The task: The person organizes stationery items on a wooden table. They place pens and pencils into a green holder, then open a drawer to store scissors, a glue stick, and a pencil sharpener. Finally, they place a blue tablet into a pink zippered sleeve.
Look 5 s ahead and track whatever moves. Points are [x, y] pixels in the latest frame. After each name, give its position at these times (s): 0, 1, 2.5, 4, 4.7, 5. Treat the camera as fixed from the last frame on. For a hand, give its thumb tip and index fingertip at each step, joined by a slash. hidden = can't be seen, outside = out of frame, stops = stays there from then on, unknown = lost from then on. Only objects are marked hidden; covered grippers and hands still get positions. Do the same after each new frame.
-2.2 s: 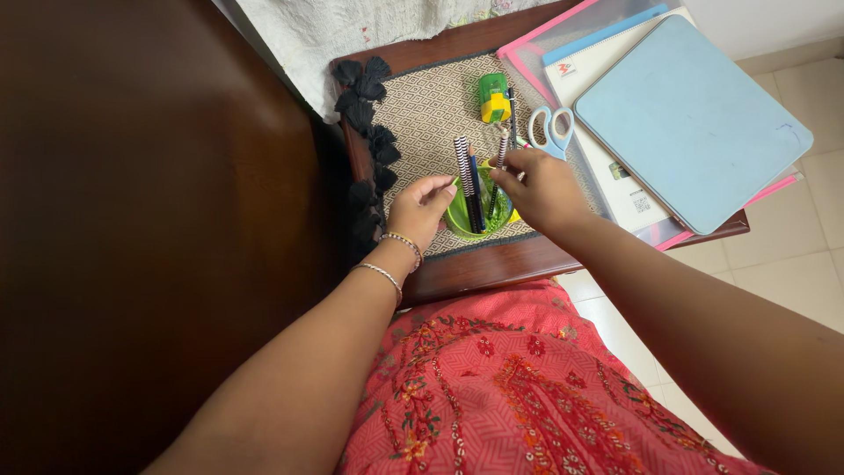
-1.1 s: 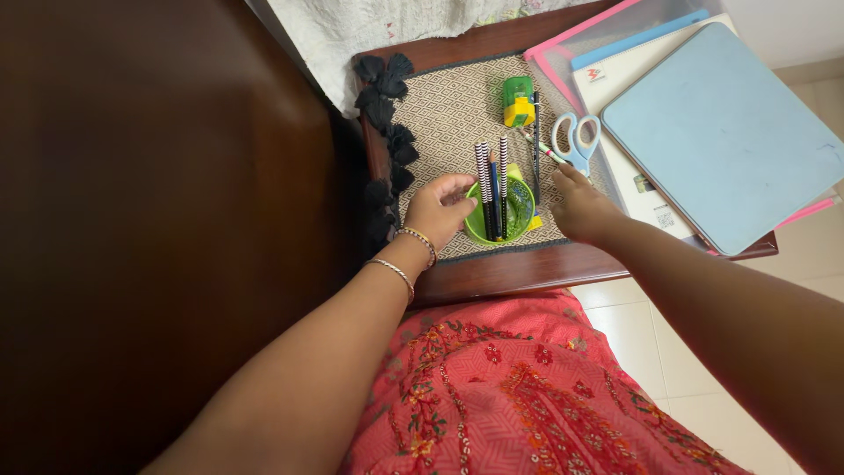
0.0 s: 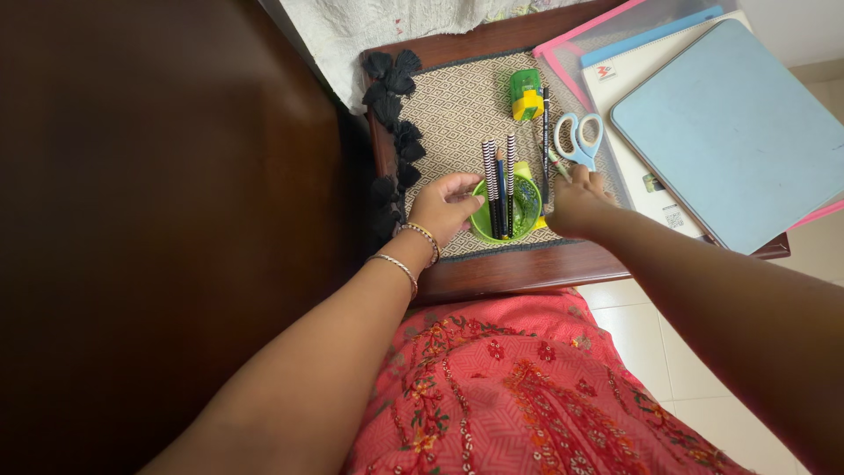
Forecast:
short white and green pencil: [561, 168] [539, 179] [522, 189] stops
long black pencil: [546, 142] [546, 142] [547, 148] [642, 140] [504, 183] [502, 182]
left hand: [483, 200]/[485, 181] [484, 198]/[486, 181] [488, 201]/[489, 184] [487, 193]/[488, 179] [500, 205]/[492, 180] [494, 196]/[492, 182]
right hand: [554, 220]/[565, 184] [524, 196]/[530, 186] [549, 199]/[552, 166] [647, 116]/[633, 129] [500, 195]/[498, 177] [511, 192]/[496, 168]

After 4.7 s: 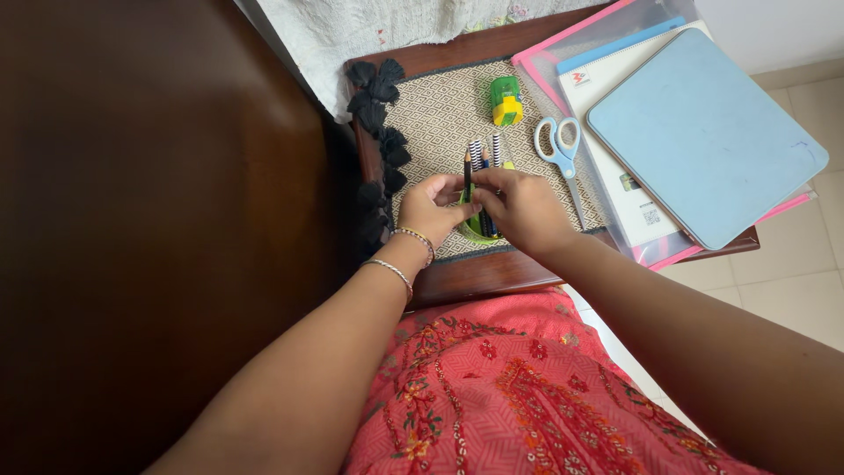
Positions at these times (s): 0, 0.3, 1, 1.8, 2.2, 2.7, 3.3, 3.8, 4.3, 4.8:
green mesh pencil holder: [480, 227] [482, 223] [490, 218] [465, 204] [466, 200] [468, 198] [467, 195] [457, 175] [460, 167] [465, 173]
long black pencil: [468, 187] [468, 187] [469, 185] [427, 151] stops
blue and yellow glue stick: [517, 200] [517, 200] [517, 200] [522, 192] [549, 181] [543, 182] stops
clear plastic ruler: hidden hidden hidden [508, 170] [508, 170] [508, 170] [510, 175] [507, 180] [510, 188] [510, 188]
left hand: [479, 207]/[471, 182] [473, 198]/[471, 184] [479, 189]/[476, 181] [444, 201]/[446, 172] [445, 201]/[445, 171] [446, 201]/[447, 173] [445, 199]/[447, 171] [435, 179]/[433, 150] [439, 171]/[437, 143] [439, 171]/[442, 145]
right hand: [477, 197]/[475, 179] [488, 194]/[473, 170] [532, 193]/[502, 170] [522, 239]/[517, 210] [541, 230]/[544, 199] [544, 236]/[536, 217] [520, 257]/[504, 218] [519, 252]/[509, 221] [541, 236]/[534, 228] [558, 162]/[554, 141]

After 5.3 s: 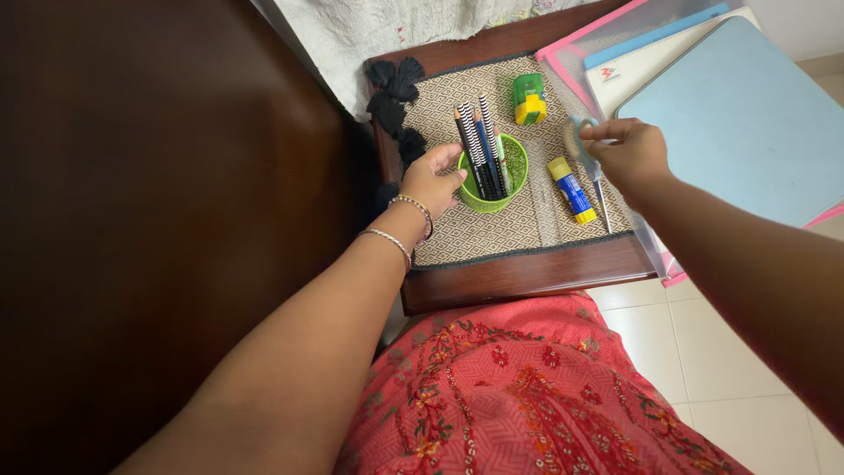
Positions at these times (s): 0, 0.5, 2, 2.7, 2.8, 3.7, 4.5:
green mesh pencil holder: [492, 177] [493, 178] [450, 188] stops
light blue and white scissors: [589, 161] [577, 120] [581, 173] [546, 242] [547, 250] [516, 288] [513, 288]
newspaper-lined wooden drawer: hidden hidden hidden [564, 271] [564, 271] [564, 271] [537, 270]
left hand: [464, 174]/[466, 147] [463, 173]/[466, 146] [549, 237]/[551, 227] [523, 296]/[526, 288] [521, 301]/[524, 294] [492, 338]/[497, 331] [492, 336]/[498, 330]
right hand: [588, 147]/[587, 137] [600, 109]/[619, 88] [610, 162]/[617, 148] [603, 296]/[587, 292] [596, 299]/[584, 293] [572, 253]/[556, 261] [546, 254]/[536, 250]

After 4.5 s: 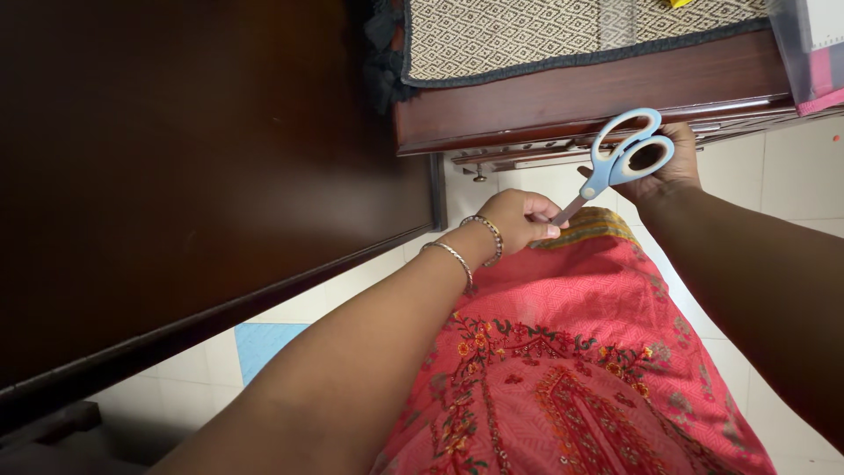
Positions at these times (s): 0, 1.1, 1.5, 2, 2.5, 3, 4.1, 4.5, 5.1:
blue and yellow glue stick: [681, 3] [681, 3] [681, 3] [681, 3] [681, 3] [681, 3] [681, 3] [681, 3] outside
light blue and white scissors: [603, 175] [581, 174] [588, 182] [723, 171] [750, 161] [751, 159] [715, 181] [710, 199] [710, 199]
newspaper-lined wooden drawer: [626, 148] [675, 153] [663, 186] stops
left hand: [555, 233]/[563, 226] [533, 221]/[537, 216] [528, 205]/[535, 208] [530, 213]/[512, 181] [526, 223]/[511, 204] [531, 223]/[518, 204] stops
right hand: [651, 124]/[634, 118] [649, 176]/[634, 175] [655, 185]/[650, 188] [752, 166]/[744, 171] [759, 184]/[756, 178] [769, 164]/[794, 137] [732, 187]/[717, 169] [724, 163]/[708, 154] [637, 45]/outside

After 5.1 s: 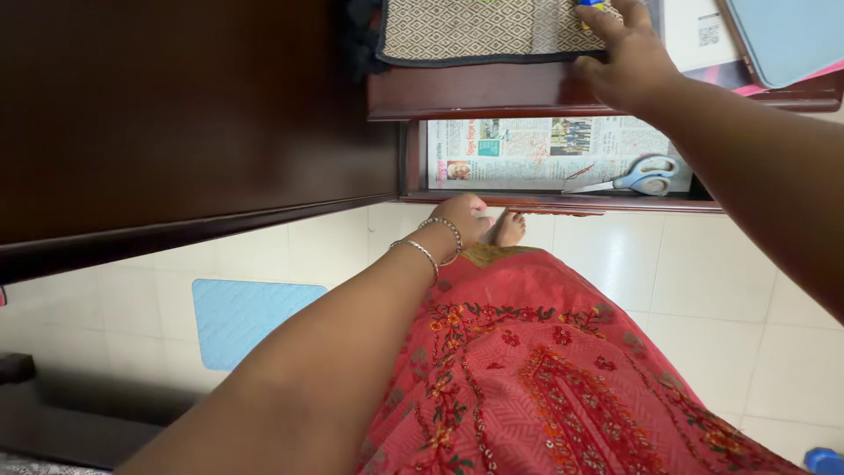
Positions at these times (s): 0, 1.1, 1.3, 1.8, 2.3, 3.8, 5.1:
blue and yellow glue stick: [589, 7] [624, 168] [630, 181] [638, 186] [637, 184] [611, 185] [676, 199]
clear plastic ruler: [545, 26] [545, 26] [545, 26] [545, 26] [545, 26] [545, 26] [585, 1]
left hand: [490, 223]/[481, 211] [500, 224]/[493, 210] [501, 224]/[495, 210] [503, 221]/[497, 206] [505, 219]/[499, 205] [510, 212]/[501, 196] [509, 140]/[498, 119]
right hand: [581, 65]/[584, 9] [633, 188]/[642, 170] [643, 196]/[646, 176] [648, 195]/[651, 181] [653, 189]/[666, 181] [629, 186]/[632, 168] [565, 91]/[605, 76]

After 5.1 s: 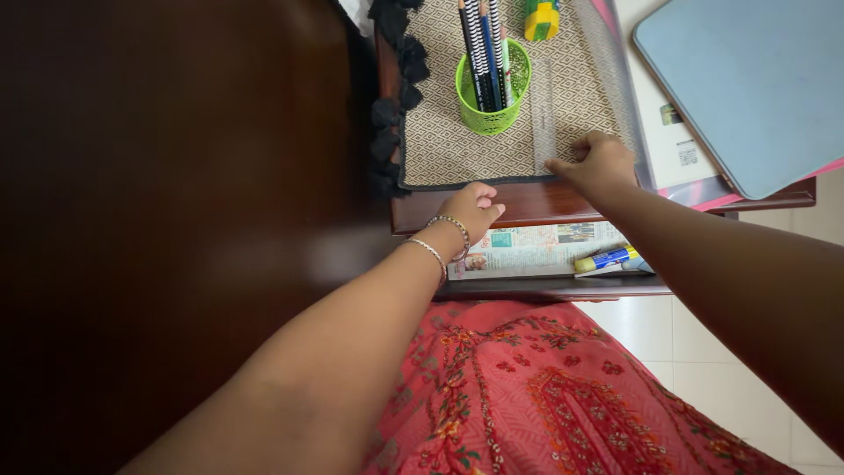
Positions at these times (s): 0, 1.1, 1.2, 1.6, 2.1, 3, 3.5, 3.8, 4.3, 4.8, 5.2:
clear plastic ruler: [542, 113] [569, 197] [557, 211] [553, 237] [554, 249] [539, 244] [533, 261] stops
left hand: [503, 209]/[492, 192] [507, 218]/[496, 202] [512, 219]/[496, 201] [512, 223]/[509, 224] [503, 246]/[497, 236] [497, 264]/[492, 259] [501, 263]/[495, 257] [503, 255]/[498, 249] [496, 228]/[492, 220] [484, 183]/[479, 178] [478, 185]/[473, 181]
right hand: [546, 167]/[579, 153] [600, 234]/[599, 235] [598, 250]/[595, 249] [600, 256]/[597, 244] [613, 245]/[610, 240] [590, 249]/[579, 241] [585, 250]/[572, 248] [590, 247]/[583, 242] [588, 177]/[583, 166] [564, 31]/outside [553, 31]/[556, 7]

